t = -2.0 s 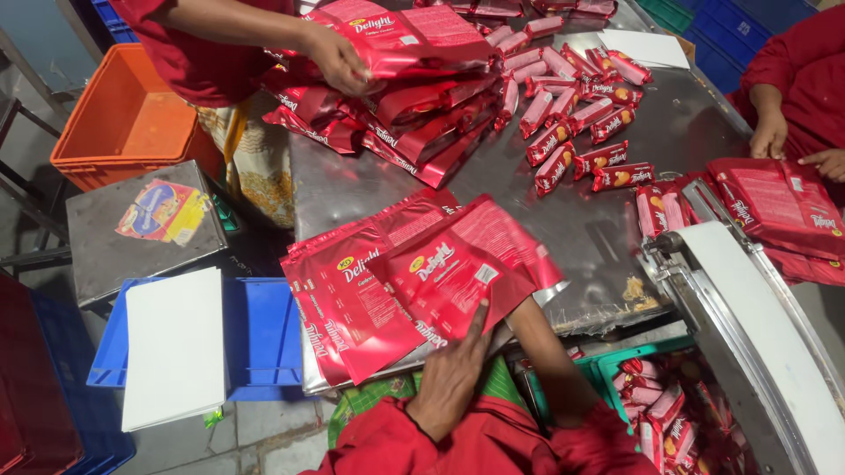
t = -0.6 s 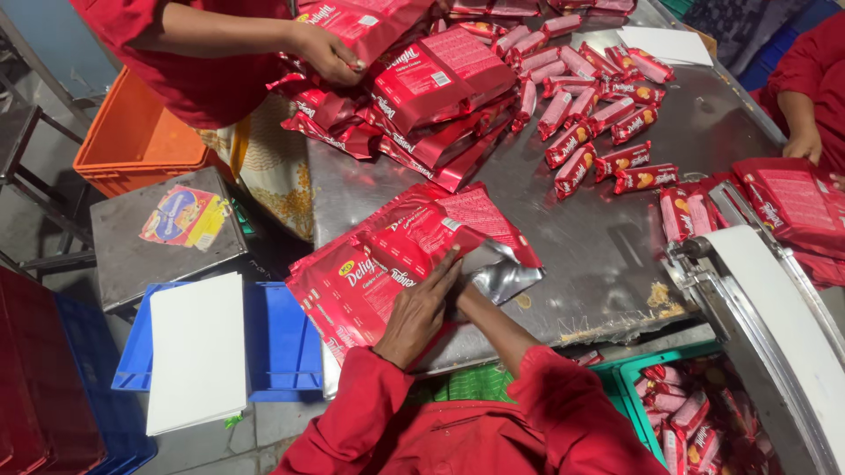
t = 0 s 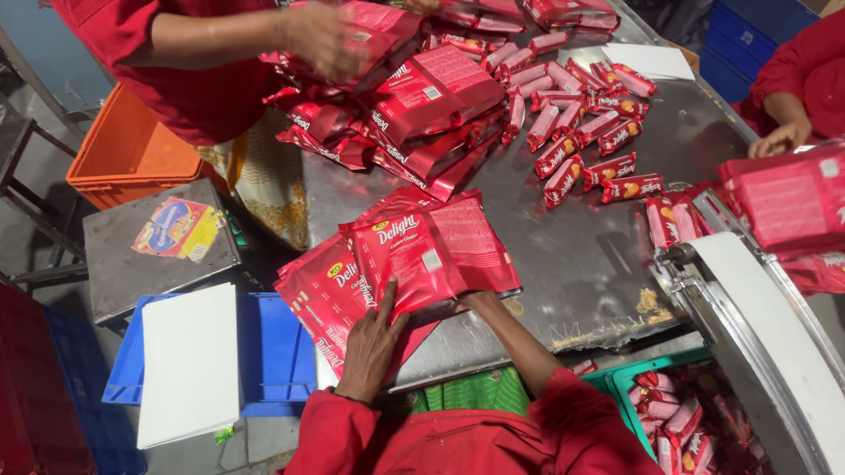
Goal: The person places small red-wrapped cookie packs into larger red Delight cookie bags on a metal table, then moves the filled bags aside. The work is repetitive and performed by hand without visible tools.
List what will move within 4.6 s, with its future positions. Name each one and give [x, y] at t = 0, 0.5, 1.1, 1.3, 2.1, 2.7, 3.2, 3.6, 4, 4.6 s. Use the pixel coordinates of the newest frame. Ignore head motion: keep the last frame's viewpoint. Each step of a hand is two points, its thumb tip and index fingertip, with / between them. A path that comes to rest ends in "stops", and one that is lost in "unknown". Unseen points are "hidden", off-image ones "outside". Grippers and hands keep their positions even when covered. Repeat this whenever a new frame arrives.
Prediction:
red Delight cookie bag: [433, 251] [417, 265] [410, 271] [413, 271] [416, 267] [423, 255] [425, 246] [429, 247] stops
small red cookie pack: [562, 181] [562, 181] [562, 181] [544, 190] [531, 193] stops
small red cookie pack: [609, 169] [609, 169] [616, 173] [590, 180] [558, 230] [593, 252] [477, 312] hidden hidden hidden
small red cookie pack: [631, 187] [631, 187] [645, 192] [623, 197] [606, 221] [626, 217] [626, 217] [626, 217] [609, 202] [601, 260]
left hand: [383, 332]/[399, 312] [376, 353]/[380, 344] [372, 355]/[380, 342] [374, 356]/[382, 343] [373, 349]/[384, 329] [375, 336]/[382, 293] [386, 300]/[404, 258] [378, 330]/[408, 282] [388, 329]/[406, 298] [398, 324]/[406, 277]
right hand: [437, 271]/[438, 248] [436, 273]/[440, 250] [571, 170]/[588, 161] [553, 204]/[566, 199] [550, 253]/[578, 232] [574, 264]/[597, 237] [465, 336]/[460, 300] [468, 283]/[457, 258] [598, 206]/[614, 188] [577, 285]/[595, 253]

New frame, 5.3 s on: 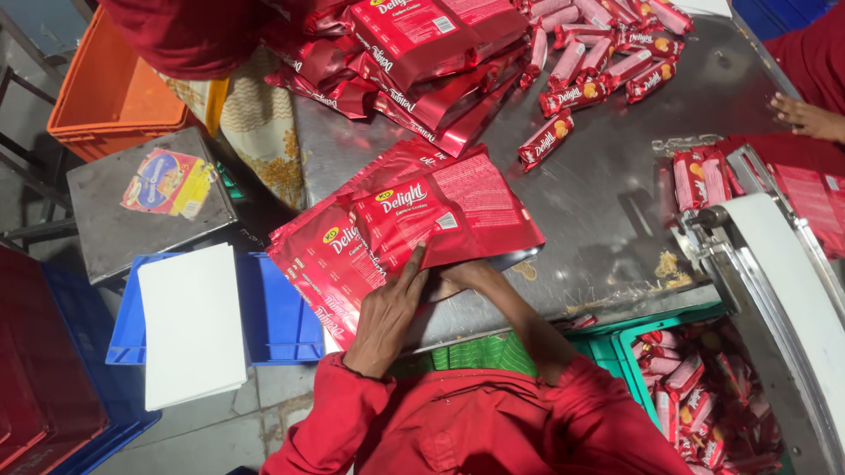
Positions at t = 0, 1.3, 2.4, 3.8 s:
red Delight cookie bag: [442, 214] [418, 241] [428, 234] [414, 233]
small red cookie pack: [545, 139] [545, 139] [533, 172] [547, 230]
left hand: [405, 297]/[420, 266] [372, 328]/[375, 320] [381, 320]/[385, 299] [360, 321]/[371, 310]
right hand: [438, 273]/[430, 251] [614, 178]/[650, 161] [499, 192]/[510, 147] [690, 423]/[718, 433]

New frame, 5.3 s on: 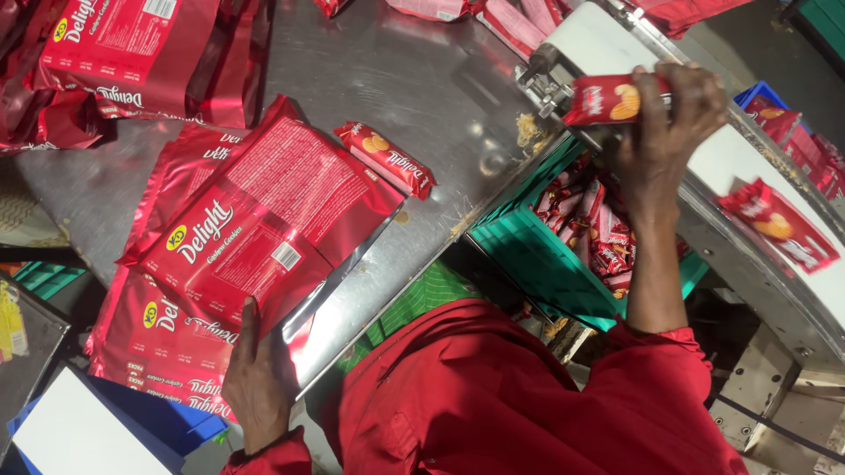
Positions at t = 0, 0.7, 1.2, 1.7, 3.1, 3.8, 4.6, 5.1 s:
red Delight cookie bag: [271, 218] [264, 213] [245, 209] [256, 213] [277, 191] [266, 215] [266, 207] [271, 211]
small red cookie pack: [621, 99] [526, 136] [356, 299] hidden hidden hidden hidden hidden
left hand: [274, 340]/[276, 319] [266, 355]/[258, 309] [250, 325]/[226, 254] [260, 343]/[265, 285] [331, 301]/[328, 259] [285, 332]/[279, 315] [285, 356]/[289, 327] [271, 347]/[270, 312]
right hand: [643, 117]/[641, 80] [534, 168]/[516, 126] [379, 306]/[348, 284] [380, 224]/[367, 191] [316, 268]/[301, 256] [634, 101]/[641, 66] [363, 228]/[339, 210] unknown

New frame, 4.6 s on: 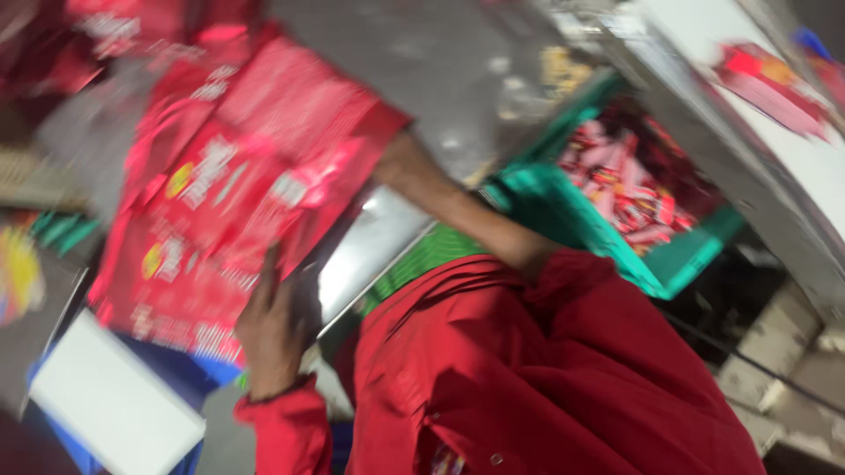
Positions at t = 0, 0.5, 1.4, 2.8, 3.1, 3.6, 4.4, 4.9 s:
red Delight cookie bag: [271, 152] [277, 158] [272, 145] outside outside outside hidden hidden
red Delight cookie bag: [178, 264] [178, 264] [178, 264] [178, 264] [184, 206] [200, 215] [282, 202] [296, 167]
small red cookie pack: hidden hidden hidden hidden hidden [530, 79] [530, 79] [461, 83]
left hand: [297, 304]/[300, 276] [283, 295]/[281, 261] [314, 280]/[310, 236] [310, 239]/[268, 209] [321, 235]/[312, 196] [313, 212]/[306, 193] [281, 302]/[281, 261] [297, 268]/[290, 226]

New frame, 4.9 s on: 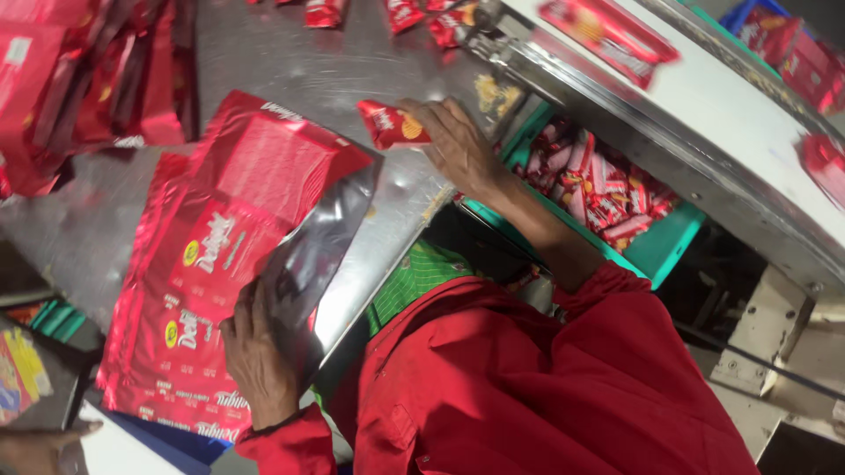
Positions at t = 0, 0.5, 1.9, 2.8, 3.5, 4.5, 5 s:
red Delight cookie bag: [244, 237] [267, 225] [205, 252] [219, 246] [183, 250] [172, 220] [212, 207]
left hand: [274, 326]/[261, 287] [276, 303]/[265, 281] [281, 292]/[258, 250] [345, 295]/[335, 247] [267, 308]/[229, 249] [304, 290]/[275, 236] [298, 317]/[297, 303]
right hand: [451, 111]/[417, 88] [557, 179]/[567, 153] [531, 56]/[550, 14] [277, 198]/[269, 175] [291, 223]/[260, 200] [288, 222]/[281, 208] [310, 194]/[294, 163]

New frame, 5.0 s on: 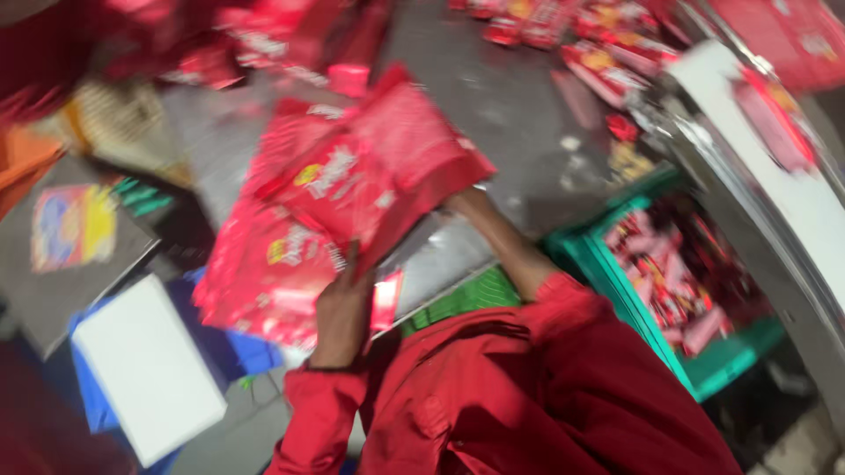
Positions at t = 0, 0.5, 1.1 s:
red Delight cookie bag: [376, 165] [373, 182] [382, 164]
left hand: [363, 288]/[367, 276] [356, 288]/[369, 262] [350, 284]/[342, 231]
right hand: [411, 189]/[408, 158] [627, 238]/[632, 213] [452, 257]/[430, 243]

